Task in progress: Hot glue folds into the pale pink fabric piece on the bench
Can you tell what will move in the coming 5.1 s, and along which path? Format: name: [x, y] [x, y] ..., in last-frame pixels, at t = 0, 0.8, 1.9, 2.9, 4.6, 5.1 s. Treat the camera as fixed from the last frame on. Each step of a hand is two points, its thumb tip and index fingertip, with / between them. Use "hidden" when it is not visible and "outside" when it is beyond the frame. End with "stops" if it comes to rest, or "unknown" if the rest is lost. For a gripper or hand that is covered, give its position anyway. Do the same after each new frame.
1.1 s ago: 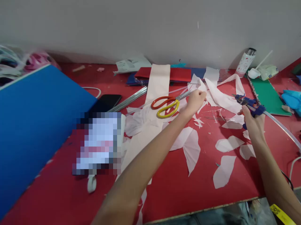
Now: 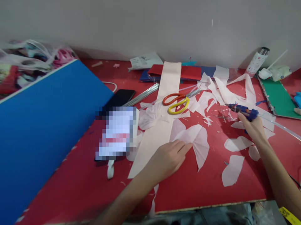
pleated pale pink fabric piece: [196, 139] [195, 139] [193, 138] [190, 135] [197, 141] [194, 137]
left hand: [183, 151]/[191, 147] [183, 150]/[191, 142] [182, 150]/[189, 143] [179, 147]/[185, 138] [180, 149]/[187, 143] unknown

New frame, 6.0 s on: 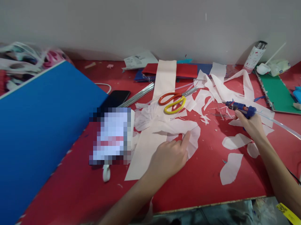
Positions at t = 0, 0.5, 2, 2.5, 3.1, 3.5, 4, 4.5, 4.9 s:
blue hot glue gun: [242, 108] [242, 108] [242, 109] [242, 109] [242, 109] [242, 108] [242, 109] [235, 115] [225, 127]
pleated pale pink fabric piece: [189, 132] [189, 132] [189, 132] [188, 133] [188, 134] [188, 134] [188, 135] [192, 136] [195, 137]
left hand: [179, 149]/[188, 132] [180, 148]/[189, 132] [179, 149]/[186, 133] [176, 150]/[184, 134] [175, 147]/[182, 133] [172, 146]/[181, 134] [173, 144]/[181, 133] [178, 152]/[186, 139] [182, 150]/[190, 142]
right hand: [236, 111]/[236, 112] [236, 111]/[236, 112] [235, 112]/[236, 115] [236, 111]/[236, 116] [235, 111]/[236, 113] [235, 112]/[235, 115] [236, 112]/[236, 116] [229, 119]/[229, 121] [222, 134]/[221, 131]

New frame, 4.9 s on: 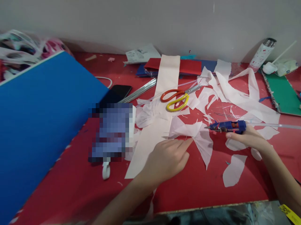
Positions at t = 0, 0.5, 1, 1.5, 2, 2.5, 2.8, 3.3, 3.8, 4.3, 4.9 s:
blue hot glue gun: [229, 127] [223, 136] [222, 138] [222, 138] [221, 137] [221, 137] [221, 137] [222, 136] [224, 135] [225, 133] [226, 132]
right hand: [225, 134]/[225, 131] [219, 145]/[216, 141] [217, 147]/[220, 146] [217, 147]/[222, 146] [216, 147]/[222, 146] [216, 146]/[222, 146] [215, 146]/[221, 145] [216, 146]/[220, 145] [218, 145]/[219, 141] [218, 143]/[227, 143] [220, 139]/[231, 141]

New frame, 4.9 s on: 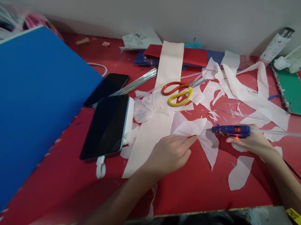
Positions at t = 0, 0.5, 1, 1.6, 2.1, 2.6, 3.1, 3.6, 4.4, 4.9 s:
blue hot glue gun: [232, 131] [234, 129] [236, 128] [234, 130] [234, 130] [234, 129] [235, 128] [238, 126] [236, 129] [235, 130]
left hand: [187, 146]/[196, 138] [187, 146]/[196, 138] [187, 146]/[196, 138] [186, 146]/[196, 138] [187, 146]/[196, 138] [186, 146]/[197, 138] [187, 145]/[196, 138] [186, 145]/[196, 137] [190, 141]/[193, 135] [196, 137]/[199, 138]
right hand: [226, 139]/[237, 141] [227, 137]/[238, 140] [229, 135]/[241, 139] [228, 138]/[241, 142] [227, 137]/[240, 141] [227, 137]/[238, 140] [229, 135]/[238, 138] [232, 132]/[241, 137] [231, 135]/[237, 137] [231, 137]/[237, 141]

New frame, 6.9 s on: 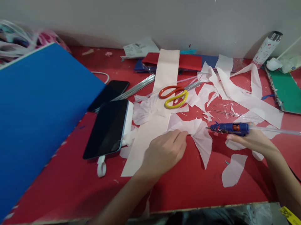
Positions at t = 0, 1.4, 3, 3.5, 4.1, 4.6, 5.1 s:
blue hot glue gun: [231, 128] [221, 134] [221, 135] [221, 135] [221, 134] [224, 129] [236, 117]
pleated pale pink fabric piece: [197, 134] [197, 133] [198, 134] [198, 134] [198, 134] [200, 134] [206, 138]
left hand: [182, 138]/[186, 136] [177, 127]/[177, 129] [177, 128]/[177, 130] [178, 129]/[178, 129] [177, 129]/[178, 130] [178, 130]/[179, 131] [197, 142]/[199, 138]
right hand: [226, 135]/[233, 138] [218, 142]/[221, 141] [215, 143]/[220, 141] [214, 143]/[222, 143] [216, 142]/[222, 141] [217, 137]/[226, 138] [229, 122]/[237, 127]

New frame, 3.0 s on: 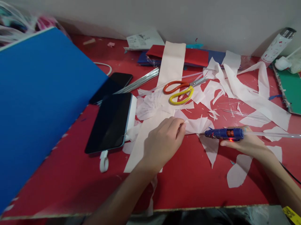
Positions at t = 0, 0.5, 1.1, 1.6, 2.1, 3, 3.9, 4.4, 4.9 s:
blue hot glue gun: [226, 134] [226, 134] [226, 133] [230, 129] [242, 116] stops
pleated pale pink fabric piece: [202, 132] [202, 132] [203, 132] [205, 132] [212, 137] stops
left hand: [182, 125]/[182, 127] [183, 125]/[183, 126] [183, 126]/[182, 127] [183, 127]/[184, 128] [203, 141]/[204, 136] [221, 170]/[217, 132] [218, 159]/[215, 130] [217, 158]/[213, 127] [220, 153]/[213, 125]
right hand: [220, 142]/[225, 140] [219, 142]/[227, 142] [221, 141]/[227, 140] [223, 136]/[231, 137] [235, 121]/[242, 127] [239, 118]/[242, 122] stops

